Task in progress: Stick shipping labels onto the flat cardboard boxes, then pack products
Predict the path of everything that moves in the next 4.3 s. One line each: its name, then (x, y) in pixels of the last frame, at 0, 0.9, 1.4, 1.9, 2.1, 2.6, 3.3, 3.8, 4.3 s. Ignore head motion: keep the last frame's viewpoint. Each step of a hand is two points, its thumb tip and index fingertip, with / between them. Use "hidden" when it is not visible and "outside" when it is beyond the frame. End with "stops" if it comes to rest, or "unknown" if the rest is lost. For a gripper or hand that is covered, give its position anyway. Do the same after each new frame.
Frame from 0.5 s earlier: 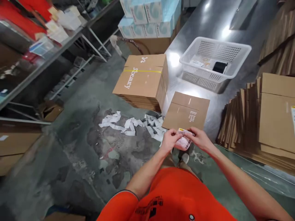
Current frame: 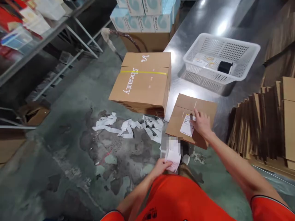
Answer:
strip of shipping labels: (173, 156) (194, 150) (210, 168) (185, 146) (174, 162) (168, 129) (220, 165) (197, 160) (179, 164)
small flat cardboard box: (192, 120) outside outside outside outside outside hidden hidden hidden
small flat cardboard box: hidden (191, 120) (191, 120) (191, 120) (191, 120) (192, 119) outside outside hidden
left hand: (173, 160)/(173, 161) (198, 162)/(195, 159) (210, 183)/(209, 173) (186, 152)/(183, 151) (176, 165)/(176, 165) (172, 133)/(173, 132) (228, 189)/(219, 174) (199, 151)/(193, 151) (178, 167)/(176, 169)
right hand: (188, 120)/(191, 111) outside (214, 163)/(207, 151) (192, 127)/(193, 128) (190, 120)/(193, 111) (206, 130)/(210, 126) outside (200, 151)/(200, 153) (189, 120)/(193, 113)

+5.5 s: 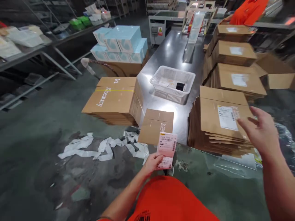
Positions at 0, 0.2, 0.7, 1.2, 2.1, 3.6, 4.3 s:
strip of shipping labels: (166, 150) (167, 153) (155, 146) (135, 143) (163, 141) hidden (97, 102)
small flat cardboard box: (157, 126) (157, 126) (157, 126) (157, 126) (229, 111) hidden (204, 104)
yellow plastic strap: (114, 91) (114, 91) (114, 91) (114, 91) (114, 91) (114, 91) (127, 96)
left hand: (166, 155)/(165, 159) (166, 158)/(166, 161) (155, 144)/(151, 147) (136, 149)/(138, 150) (165, 147)/(166, 147) unknown
right hand: (234, 118)/(241, 107) (169, 143)/(168, 134) (155, 136)/(157, 139) (149, 126)/(152, 119) (261, 113)/(267, 110) (91, 115)/(90, 105) (144, 104)/(142, 104)

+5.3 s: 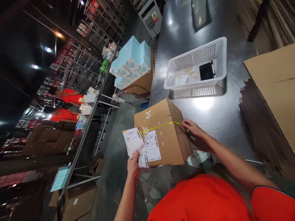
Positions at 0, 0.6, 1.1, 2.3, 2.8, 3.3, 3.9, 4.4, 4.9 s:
strip of shipping labels: (136, 145) (136, 146) (156, 138) (180, 203) outside (159, 182) (135, 161) (156, 178) outside
large flat Sbeauty cardboard box: hidden hidden hidden (148, 139) (148, 139) (148, 139) (148, 139) (155, 135) hidden
yellow plastic strap: (162, 125) (162, 124) (169, 117) (131, 123) stops
left hand: (138, 151)/(138, 149) (138, 150)/(139, 149) (159, 141)/(160, 136) outside/(194, 215) outside/(181, 211) (157, 190)/(161, 187) (130, 164)/(136, 159) (148, 182)/(155, 176) outside
right hand: (183, 123)/(184, 126) (186, 119)/(185, 114) (175, 123)/(182, 130) unknown

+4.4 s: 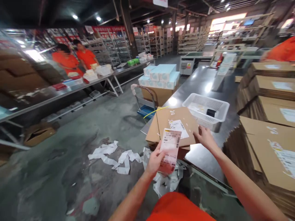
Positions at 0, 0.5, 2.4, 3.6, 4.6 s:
strip of shipping labels: (169, 150) (252, 183) (201, 170) (149, 157) (205, 171)
large flat Sbeauty cardboard box: (172, 126) outside hidden hidden hidden
large flat Sbeauty cardboard box: hidden (177, 134) (285, 145) hidden hidden
left hand: (164, 149)/(166, 151) (253, 181)/(247, 184) (203, 171)/(201, 177) (150, 156)/(151, 160) (207, 176)/(206, 181)
right hand: (194, 132)/(197, 127) outside outside (165, 121)/(166, 115) unknown

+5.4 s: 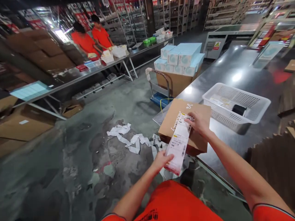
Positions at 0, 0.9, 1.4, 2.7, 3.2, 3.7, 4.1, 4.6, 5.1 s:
strip of shipping labels: (177, 150) (192, 149) (235, 183) (167, 134) (218, 174) (192, 161) (168, 159) (172, 141) (216, 178)
large flat Sbeauty cardboard box: (186, 123) (231, 128) outside outside hidden hidden hidden hidden hidden
large flat Sbeauty cardboard box: hidden (183, 123) (183, 123) (188, 123) outside outside outside outside hidden
large flat Sbeauty cardboard box: hidden hidden hidden hidden (185, 123) (185, 123) (185, 123) (189, 123) outside
left hand: (176, 153)/(173, 156) (190, 154)/(189, 152) (225, 182)/(219, 180) (167, 143)/(168, 139) (223, 185)/(219, 183) (195, 151)/(192, 146) (165, 155)/(164, 158) (166, 141)/(168, 139) (214, 172)/(213, 173)
right hand: (186, 122)/(187, 122) (284, 154)/(291, 145) (260, 177)/(251, 162) (202, 132)/(205, 126) outside (196, 150)/(196, 153) (184, 116)/(187, 109) (201, 131)/(204, 126) outside

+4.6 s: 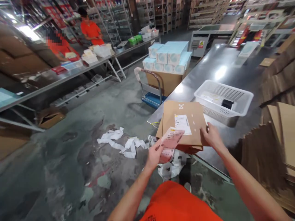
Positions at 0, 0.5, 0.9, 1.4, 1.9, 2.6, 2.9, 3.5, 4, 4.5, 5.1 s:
strip of shipping labels: (170, 144) (218, 178) (213, 176) (174, 149) (159, 136) (213, 175) (222, 182) (171, 165) (161, 139) (199, 166) (184, 167)
large flat Sbeauty cardboard box: (184, 123) outside outside hidden hidden hidden hidden hidden hidden hidden hidden
large flat Sbeauty cardboard box: hidden hidden hidden hidden hidden (180, 126) (180, 126) (180, 126) (180, 124) outside outside
left hand: (164, 146)/(165, 143) (216, 172)/(214, 172) (212, 176)/(200, 155) (175, 153)/(172, 154) (159, 139)/(159, 142) (217, 178)/(214, 178) (223, 185)/(214, 171) (168, 166)/(167, 168) (162, 143)/(162, 141) (200, 167)/(201, 167) (186, 152)/(181, 148)
right hand: (196, 129)/(198, 125) outside (219, 159)/(221, 163) (179, 120)/(180, 119) (171, 137)/(169, 127) unknown

